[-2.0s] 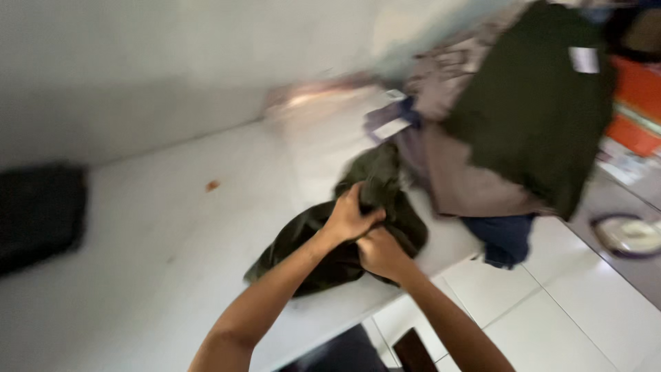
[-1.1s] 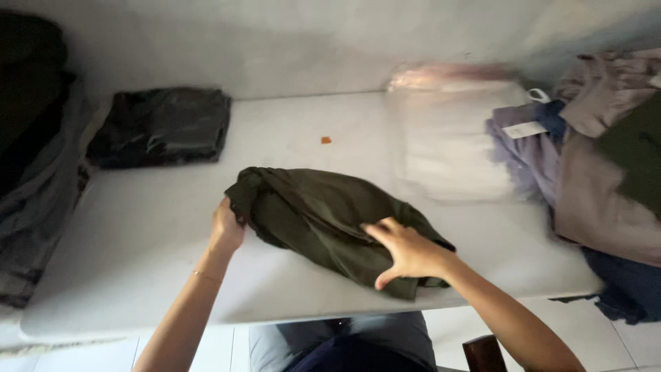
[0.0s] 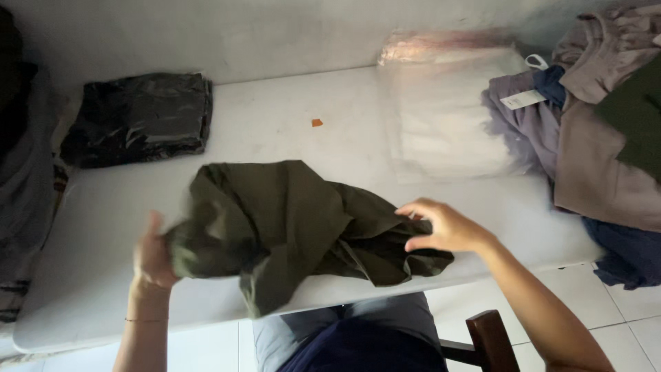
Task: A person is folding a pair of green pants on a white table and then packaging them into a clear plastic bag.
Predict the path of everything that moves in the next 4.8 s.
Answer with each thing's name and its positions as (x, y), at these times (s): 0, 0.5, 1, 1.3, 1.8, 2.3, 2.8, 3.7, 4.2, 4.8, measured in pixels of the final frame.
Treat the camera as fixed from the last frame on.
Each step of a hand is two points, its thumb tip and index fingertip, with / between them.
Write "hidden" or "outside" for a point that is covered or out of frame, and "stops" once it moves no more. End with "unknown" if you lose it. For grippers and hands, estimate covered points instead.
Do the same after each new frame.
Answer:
dark green pants: (299, 227) (302, 225) (297, 215) (309, 238) (301, 243) (312, 244) (317, 243) (320, 212) (317, 212) (312, 201)
left hand: (150, 210)/(206, 215) (146, 194)/(176, 189) (156, 220)/(177, 211) (189, 230)/(214, 252) (134, 230)/(177, 224) (192, 224)/(223, 241) (208, 201)/(225, 209) (209, 165)/(206, 172) (218, 261)/(204, 260) (152, 227)/(177, 231)
right hand: (403, 250)/(398, 214) (425, 159)/(432, 148) (425, 186)/(425, 185) (429, 210)/(439, 218) (404, 194)/(399, 197) (360, 184)/(374, 188) (403, 159)/(424, 164) (410, 131)/(420, 129) (423, 226)/(441, 221) (456, 204)/(462, 187)

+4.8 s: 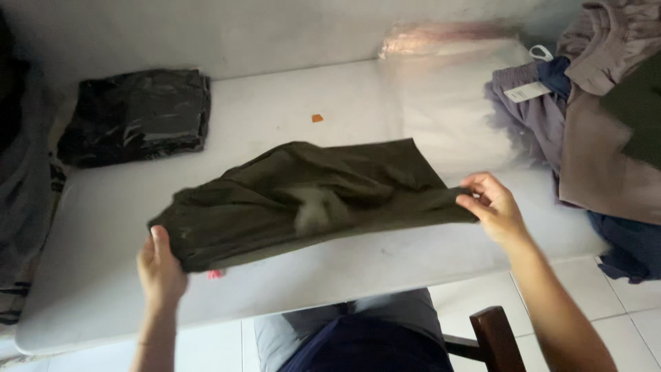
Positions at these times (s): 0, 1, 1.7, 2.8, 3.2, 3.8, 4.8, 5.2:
dark green pants: (315, 196) (316, 205) (316, 206) (332, 216) (330, 214) (328, 209) (324, 200) (323, 197)
left hand: (154, 225)/(179, 228) (182, 168)/(182, 168) (182, 174)/(199, 176) (222, 265)/(229, 278) (222, 220)/(226, 220) (211, 183)/(208, 171) (214, 170)/(211, 171) (233, 175)/(219, 154)
right hand: (461, 198)/(466, 181) (407, 119)/(416, 118) (402, 114)/(410, 103) (434, 223)/(439, 193) (440, 217)/(451, 200) (405, 122)/(410, 125) (404, 125)/(413, 123) (407, 130)/(411, 121)

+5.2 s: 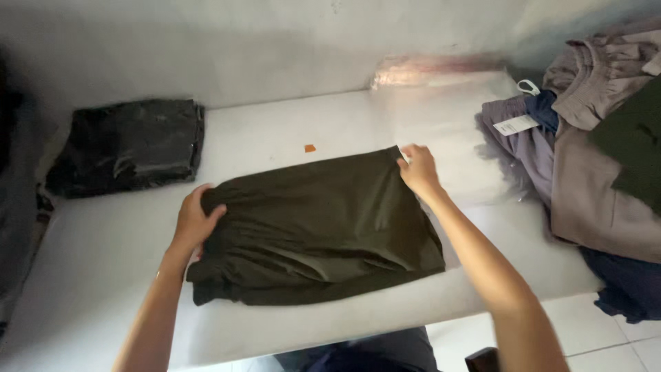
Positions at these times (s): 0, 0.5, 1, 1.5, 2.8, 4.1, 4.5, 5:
dark green pants: (315, 229) (320, 233) (319, 235) (313, 229) (316, 238) (318, 240) stops
left hand: (223, 209)/(210, 187) (204, 293)/(193, 267) (203, 302)/(187, 270) (174, 288)/(157, 285) (201, 287)/(178, 259) (208, 308)/(194, 270) (193, 289)/(182, 261) (210, 315)/(193, 269)
right hand: (399, 161)/(403, 152) (436, 243)/(440, 239) (435, 272)/(453, 260) (455, 265)/(454, 246) (438, 265)/(456, 270) (249, 291)/(246, 268) (244, 314)/(246, 296) (210, 232)/(214, 219)

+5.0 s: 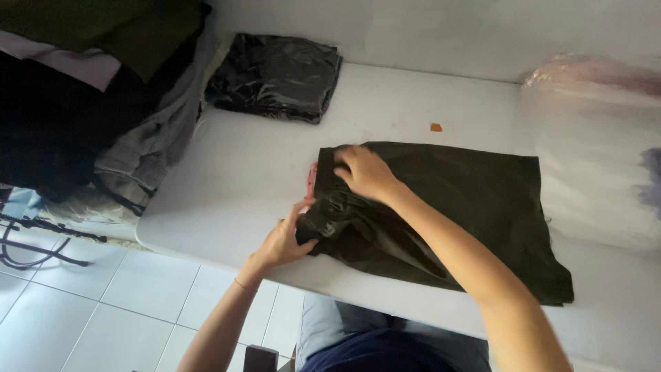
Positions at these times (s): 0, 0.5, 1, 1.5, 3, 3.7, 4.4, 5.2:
dark green pants: (434, 217) (429, 211) (431, 217) (429, 216) (419, 211) (424, 214) (422, 209) (423, 203)
left hand: (318, 244)/(316, 199) (302, 226)/(296, 184) (321, 222)/(318, 182) (307, 236)/(305, 196) (336, 146)/(320, 134) (358, 153)/(349, 147) (346, 140)/(351, 136) (391, 170)/(389, 149)
right hand: (335, 171)/(339, 160) (324, 194)/(338, 178) (344, 268)/(353, 259) (347, 236)/(345, 225) (437, 233)/(430, 212) (505, 169)/(517, 165) (526, 159)/(531, 152) (467, 166)/(479, 149)

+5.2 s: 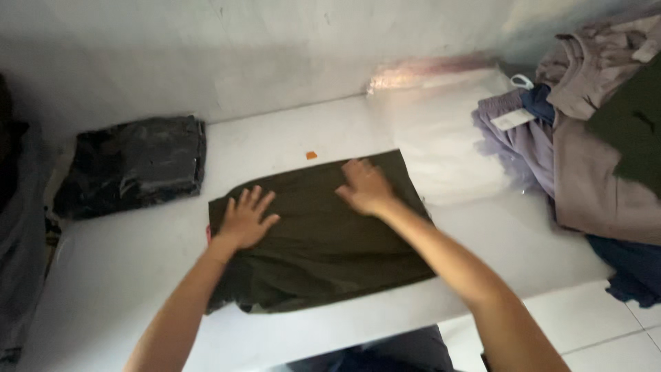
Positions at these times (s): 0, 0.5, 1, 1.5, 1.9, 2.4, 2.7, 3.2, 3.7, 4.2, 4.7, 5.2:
left hand: (277, 215)/(271, 196) (327, 302)/(332, 285) (241, 307)/(246, 283) (257, 305)/(264, 308) (403, 311)/(399, 310) (443, 270)/(441, 271) (453, 277)/(455, 279) (312, 313)/(316, 302) (226, 307)/(226, 306) (224, 306)/(223, 311) (209, 310)/(189, 288) (204, 313)/(208, 306)
right hand: (338, 186)/(344, 167) (390, 214)/(388, 191) (453, 267)/(446, 263) (401, 196)/(388, 177) (417, 224)/(409, 215) (396, 167)/(410, 178) (395, 156)/(397, 164) (407, 258)/(396, 240) (367, 269)/(360, 255) (324, 297)/(324, 289) (349, 270)/(335, 261) (389, 283)/(392, 272)

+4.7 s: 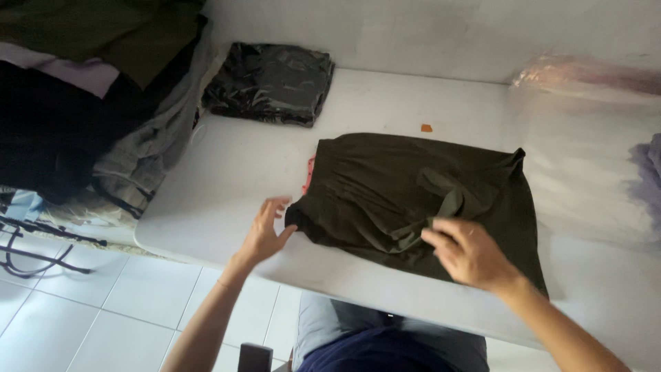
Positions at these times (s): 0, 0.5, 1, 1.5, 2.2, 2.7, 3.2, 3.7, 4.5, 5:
left hand: (295, 227)/(287, 202) (288, 227)/(294, 224) (300, 215)/(295, 221) (294, 209)/(285, 202) (305, 232)/(306, 224) (330, 250)/(331, 251) (395, 233)/(380, 192) (387, 168)/(378, 149) (377, 162)/(368, 142) (381, 252)/(382, 216)
right hand: (434, 249)/(425, 234) (470, 279)/(475, 271) (515, 234)/(519, 223) (546, 282)/(548, 281) (476, 228)/(479, 204) (473, 224)/(492, 201) (449, 198)/(457, 174) (439, 177)/(445, 160) (500, 195)/(518, 177) (515, 234)/(535, 205)

